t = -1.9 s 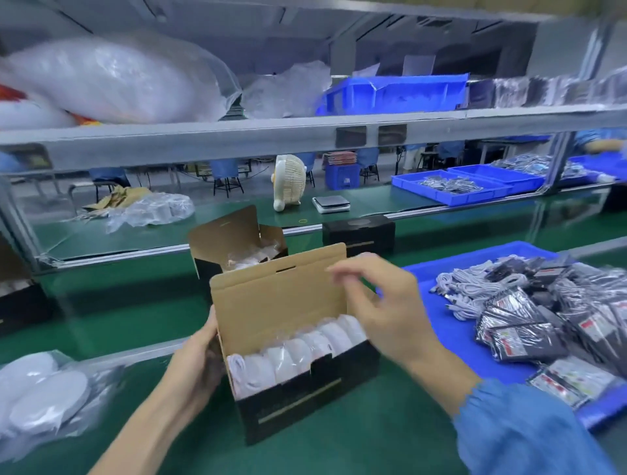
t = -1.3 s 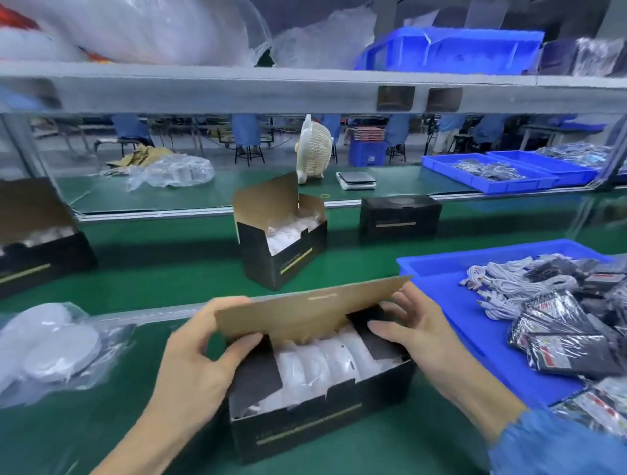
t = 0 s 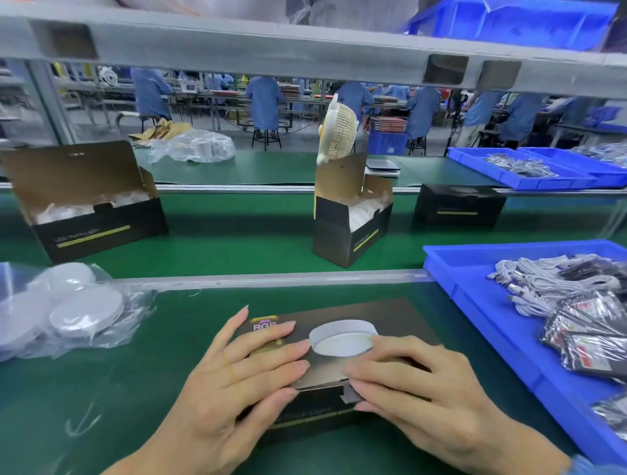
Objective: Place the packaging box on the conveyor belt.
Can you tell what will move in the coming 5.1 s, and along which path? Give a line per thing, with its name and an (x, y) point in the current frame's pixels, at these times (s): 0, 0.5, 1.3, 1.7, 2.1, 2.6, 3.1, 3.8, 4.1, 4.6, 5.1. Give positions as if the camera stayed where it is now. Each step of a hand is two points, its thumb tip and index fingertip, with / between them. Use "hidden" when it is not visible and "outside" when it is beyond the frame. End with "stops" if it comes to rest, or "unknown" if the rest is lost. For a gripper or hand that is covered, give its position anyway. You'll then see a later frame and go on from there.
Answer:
black LED puck light box: (328, 362) (344, 259) (411, 183) stops
black LED puck light box: (353, 215) (368, 206) (317, 301) (315, 284) (311, 278) (308, 279) (323, 290) (322, 279) (330, 288) (336, 319) (332, 318)
coiled white cable: hidden hidden (522, 279) (301, 259) (292, 267) (281, 279) (268, 293) (268, 293) (268, 293) hidden hidden
plastic-wrapped remote control: hidden hidden hidden (607, 368) (607, 368) (566, 353) (345, 244) hidden hidden hidden hidden
left hand: (293, 374)/(305, 354) (300, 325)/(295, 287) (303, 335)/(253, 248) (345, 360)/(308, 302) unknown
right hand: (357, 374)/(359, 364) (365, 231)/(379, 208) (532, 278)/(531, 274) (307, 256)/(314, 249) unknown

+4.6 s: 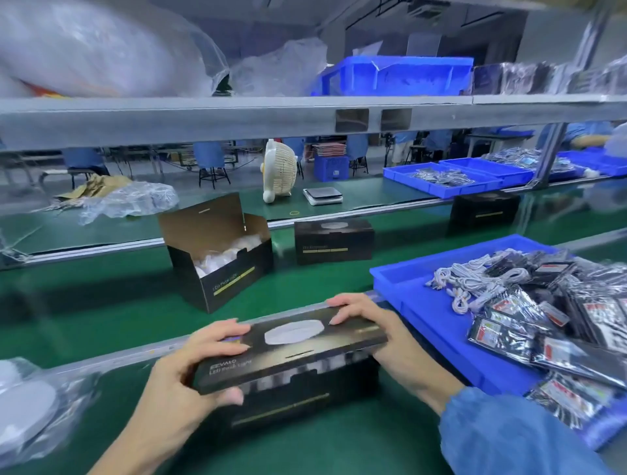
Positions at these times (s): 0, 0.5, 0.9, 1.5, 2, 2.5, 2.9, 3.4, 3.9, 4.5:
black LED puck light box: (292, 364) (284, 368) (276, 366) (271, 358) (262, 356) (254, 336) (222, 254) (235, 251) stops
black LED puck light box: (218, 255) (218, 255) (218, 255) (218, 255) (218, 255) (218, 255) (320, 233) (299, 352) (324, 381) (282, 371)
plastic-wrapped remote control: (503, 340) (503, 340) (503, 340) (503, 340) (503, 340) (503, 340) (503, 340) (494, 332) (313, 269) (250, 322)
left hand: (250, 385)/(247, 349) (240, 366)/(246, 345) (240, 373)/(247, 336) (252, 374)/(267, 341) (257, 370)/(267, 339) (266, 386)/(258, 345) (245, 279)/(226, 246) (248, 367)/(203, 296) (341, 418)/(307, 331) (335, 430)/(299, 335)
right hand: (345, 344)/(332, 324) (339, 355)/(330, 334) (332, 366)/(325, 336) (297, 369)/(294, 351) (289, 364)/(296, 359) (281, 337)/(285, 315) (303, 246)/(309, 236) (497, 336)/(495, 312) (350, 278)/(330, 268) (258, 310)/(271, 300)

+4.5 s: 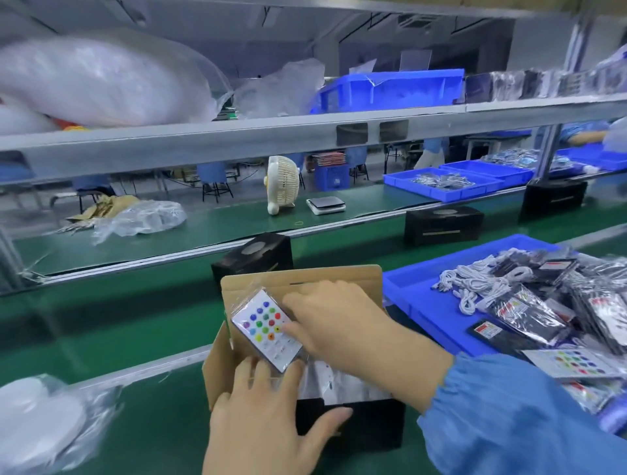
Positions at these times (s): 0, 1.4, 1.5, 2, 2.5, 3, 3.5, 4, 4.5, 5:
black LED puck light box: (309, 362) (310, 344) (311, 343) (316, 344) (308, 338) (309, 346) (324, 340) (333, 341) (324, 344) (334, 371)
plastic-wrapped remote control: (266, 329) (277, 348) hidden hidden hidden hidden hidden hidden hidden hidden
plastic-wrapped remote control: (500, 338) (500, 338) (500, 338) (507, 320) hidden hidden hidden hidden hidden hidden
coiled white cable: hidden hidden hidden hidden hidden hidden (453, 284) (444, 239) (251, 369) hidden
left hand: (353, 428)/(313, 340) (333, 425)/(294, 389) (337, 421)/(301, 393) (354, 405)/(333, 359) (348, 404)/(311, 321) outside/(283, 396) outside/(300, 401) outside/(304, 400) (210, 360)/(227, 342) (284, 361)/(279, 333)
right hand: (273, 317)/(284, 307) (304, 334)/(296, 333) (305, 348)/(294, 344) (507, 330)/(509, 319) (342, 320)/(336, 322) (356, 279)/(360, 288) (466, 313)/(464, 314) (438, 251)/(438, 239) (312, 348)/(282, 365) (375, 348)/(376, 317)

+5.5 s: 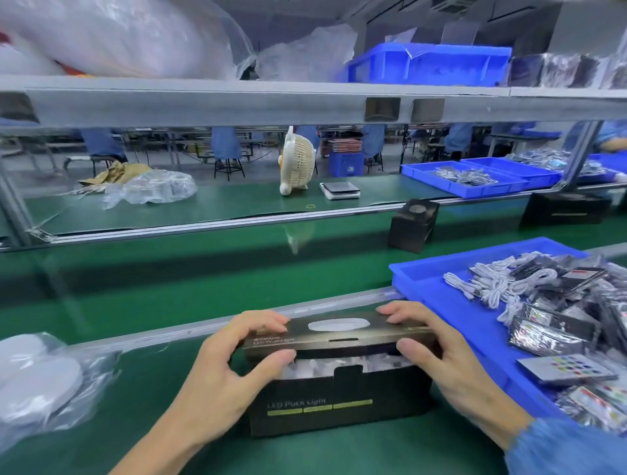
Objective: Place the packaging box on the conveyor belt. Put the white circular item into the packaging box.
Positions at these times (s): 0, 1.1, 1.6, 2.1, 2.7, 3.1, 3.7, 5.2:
black LED puck light box: (338, 372) (323, 381) (451, 271) stops
yellow rubber band: hidden hidden hidden hidden hidden hidden (288, 329) (299, 339)
left hand: (290, 352)/(287, 330) (299, 384)/(303, 358) (297, 359)/(308, 329) (308, 366)/(325, 343) (310, 344)/(284, 298) (321, 354)/(314, 322) (279, 334)/(282, 306) (316, 355)/(316, 295)
right hand: (399, 336)/(385, 321) (346, 368)/(349, 362) (311, 347)/(310, 343) (309, 362)/(300, 362) (293, 356)/(274, 367) (291, 365)/(279, 373) (313, 347)/(305, 365) (300, 310)/(266, 346)

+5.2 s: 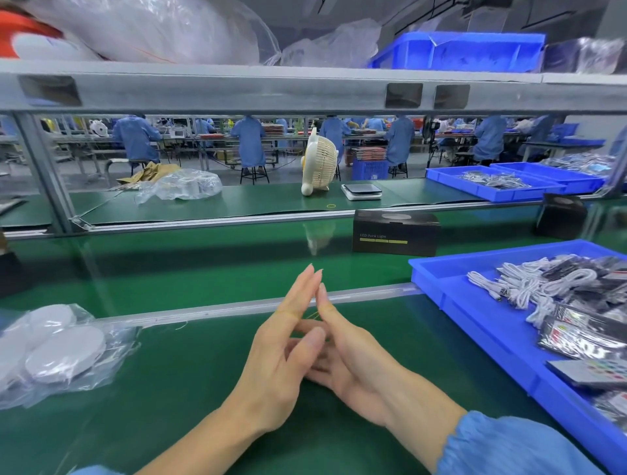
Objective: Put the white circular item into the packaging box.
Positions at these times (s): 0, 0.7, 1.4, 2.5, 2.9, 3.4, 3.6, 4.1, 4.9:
yellow rubber band: (310, 315) (287, 353) (305, 354) (322, 348) (314, 350) (300, 341) (309, 344) (325, 350) (294, 332)
left hand: (325, 326)/(328, 272) (341, 388)/(356, 333) (330, 373)/(359, 330) (333, 367)/(368, 341) (338, 365)/(367, 343) (333, 369)/(357, 339) (337, 373)/(362, 338) (348, 359)/(339, 287) (307, 336)/(324, 298)
right hand: (312, 287)/(278, 325) (290, 325)/(296, 343) (323, 342)/(316, 360) (347, 321)/(363, 341) (353, 318)/(358, 347) (345, 312)/(351, 337) (337, 305)/(356, 336) (335, 298)/(349, 349) (318, 308)/(288, 330)

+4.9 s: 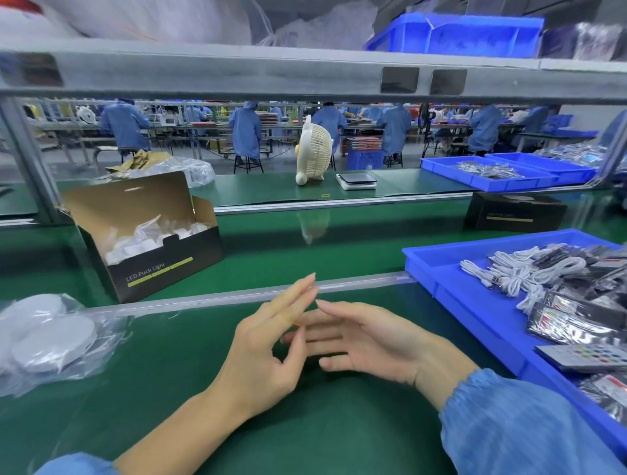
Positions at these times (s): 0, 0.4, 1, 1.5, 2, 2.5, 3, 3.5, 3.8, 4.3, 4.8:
black LED puck light box: (147, 238) (147, 238) (147, 238) (147, 238) (147, 238) (276, 219) (291, 297) (230, 324) (215, 343) (324, 313) hidden
coiled white cable: (477, 272) (477, 272) (477, 272) (477, 272) (477, 272) (477, 272) (477, 272) (477, 276) (474, 279) (294, 297) hidden
yellow rubber band: (287, 318) (291, 317) (297, 315) (302, 314) hidden hidden hidden (126, 337) stops
left hand: (301, 323)/(318, 285) (316, 297)/(318, 323) (310, 304)/(316, 297) (296, 310)/(300, 310) (190, 280)/(168, 275) (250, 255)/(255, 248) (224, 348)/(226, 337) (310, 362)/(286, 296) (312, 361)/(287, 309) (321, 413)/(309, 401) (349, 359)/(338, 327)
right hand: (312, 295)/(282, 318) (303, 310)/(297, 327) (328, 281)/(300, 308) (322, 292)/(304, 316) (319, 316)/(315, 328) (436, 269)/(433, 265) (390, 246)/(383, 233) (501, 275)/(489, 268) (487, 284)/(483, 289) (279, 299)/(279, 288) (371, 321)/(351, 319)

